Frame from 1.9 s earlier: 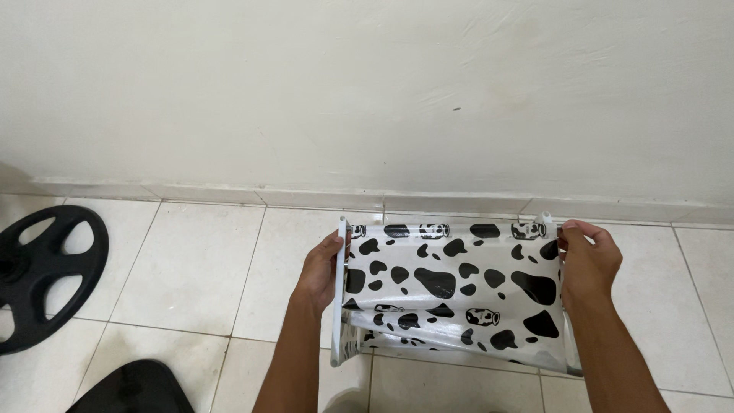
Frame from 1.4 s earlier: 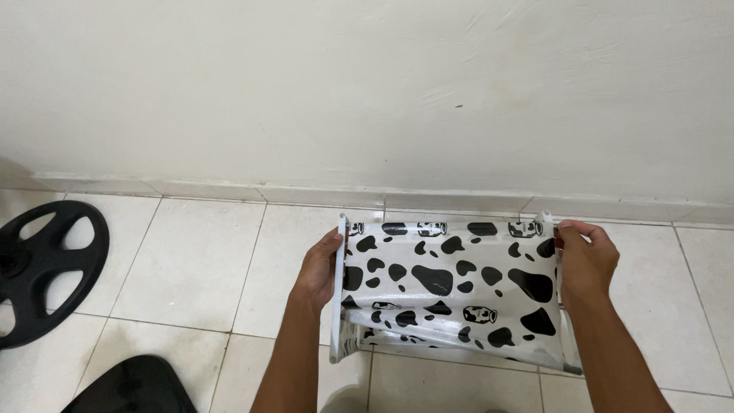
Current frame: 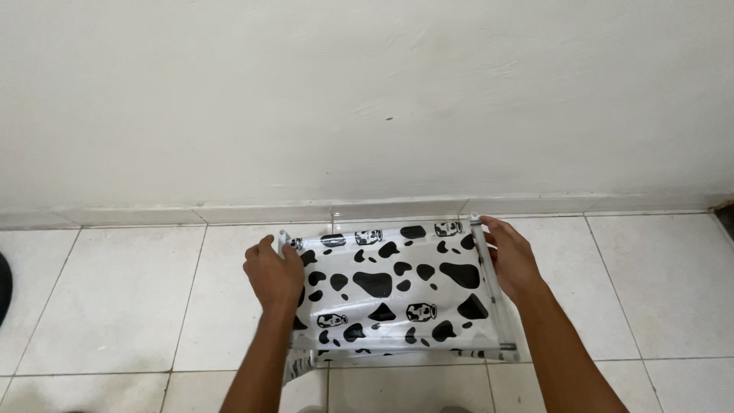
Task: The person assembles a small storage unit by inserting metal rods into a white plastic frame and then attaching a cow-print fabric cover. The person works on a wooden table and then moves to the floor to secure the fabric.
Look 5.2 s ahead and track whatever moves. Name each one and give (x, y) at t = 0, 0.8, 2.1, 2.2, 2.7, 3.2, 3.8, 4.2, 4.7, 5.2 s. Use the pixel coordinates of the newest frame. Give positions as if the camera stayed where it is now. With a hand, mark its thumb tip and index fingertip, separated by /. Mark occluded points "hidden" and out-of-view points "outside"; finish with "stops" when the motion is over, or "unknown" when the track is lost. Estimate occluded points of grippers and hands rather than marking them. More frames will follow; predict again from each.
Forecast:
cow-print storage rack with white frame: (390, 291) (373, 298) (371, 298) (370, 299) (373, 301) (368, 302) (387, 298) (388, 295) (395, 295) (400, 287)
left hand: (287, 248)/(276, 239) (460, 229)/(460, 228) (459, 232)/(456, 228) (457, 240)/(453, 229) (457, 236)/(453, 231) (454, 232)/(450, 234) (274, 233)/(281, 240) (293, 224)/(286, 229) (295, 231)/(277, 237) (297, 311)/(294, 306)
right hand: (492, 228)/(479, 223) (476, 224)/(467, 235) (474, 223)/(470, 235) (474, 224)/(469, 237) (472, 226)/(466, 237) (473, 227)/(459, 237) (481, 241)/(476, 225) (483, 244)/(475, 226) (480, 248)/(492, 231) (447, 330)/(446, 345)

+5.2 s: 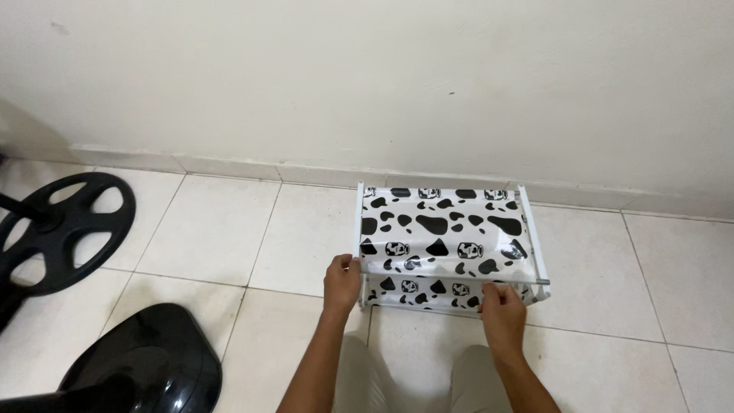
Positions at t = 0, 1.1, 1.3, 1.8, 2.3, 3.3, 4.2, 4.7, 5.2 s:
cow-print storage rack with white frame: (445, 244) (440, 241) (440, 241) (443, 241) (434, 246) (448, 248) (429, 246) (429, 241) (429, 240)
left hand: (355, 257)/(350, 256) (345, 267)/(349, 263) (345, 266)/(350, 262) (347, 266)/(353, 261) (341, 269)/(346, 264) (351, 273)/(356, 270) (343, 265)/(347, 259) (340, 261)/(340, 250) (341, 259)/(328, 245)
right hand: (485, 283)/(482, 297) (459, 258)/(449, 257) (459, 261)/(448, 260) (458, 262)/(447, 261) (467, 279)/(460, 286) (545, 296)/(551, 288) (538, 283)/(517, 284) (534, 276)/(520, 280) (530, 270)/(525, 278)

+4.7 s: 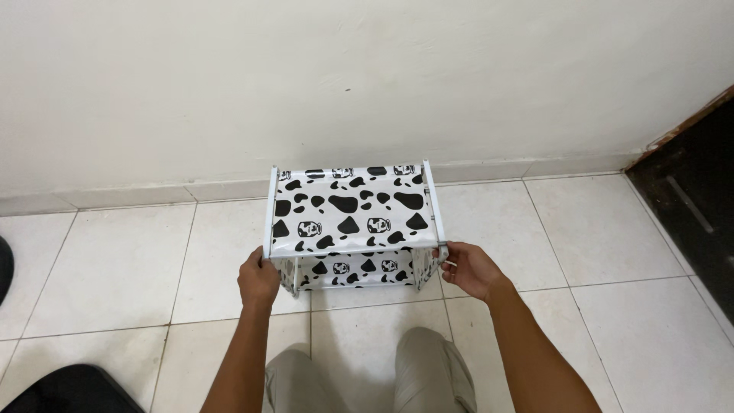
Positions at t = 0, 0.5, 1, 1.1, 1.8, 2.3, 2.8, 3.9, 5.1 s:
left hand: (264, 259)/(264, 248) (265, 257)/(248, 245) (432, 263)/(431, 247) (431, 257)/(432, 242) (433, 254)/(428, 245) (429, 257)/(430, 248) (392, 225)/(378, 210) (245, 223)/(268, 228) (251, 215)/(254, 215)
right hand: (451, 242)/(440, 248) (447, 237)/(444, 245) (445, 243)/(442, 248) (443, 244)/(443, 250) (443, 246)/(443, 250) (445, 246)/(437, 255) (450, 235)/(439, 243) (451, 207)/(430, 217) (433, 193)/(429, 189)

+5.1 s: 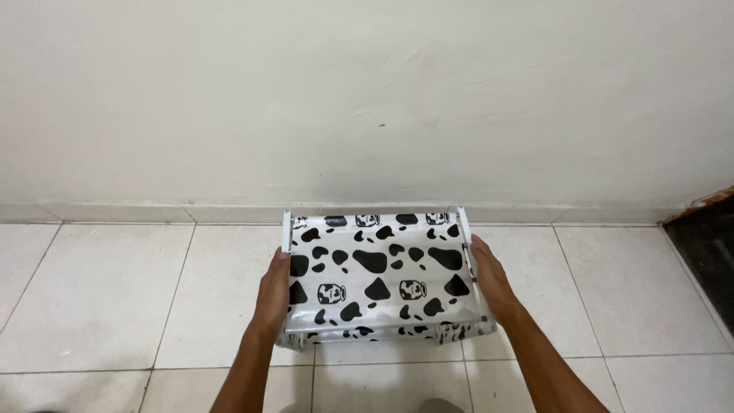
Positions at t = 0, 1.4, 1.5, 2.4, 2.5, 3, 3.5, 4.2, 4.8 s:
cow-print storage rack with white frame: (382, 276) (383, 270) (383, 268) (381, 266) (377, 264) (388, 267) (383, 269) (378, 258) (378, 258)
left hand: (282, 255)/(283, 251) (292, 222)/(273, 220) (298, 243)/(276, 237) (303, 300)/(277, 291) (301, 303)/(277, 292) (316, 324)/(286, 289) (306, 342)/(284, 287) (299, 342)/(284, 300) (321, 339)/(311, 321)
right hand: (475, 247)/(468, 239) (466, 230)/(475, 218) (466, 254)/(477, 237) (476, 305)/(472, 299) (475, 305)/(472, 298) (475, 319)/(493, 281) (465, 334)/(485, 285) (476, 335)/(487, 290) (441, 329)/(447, 310)

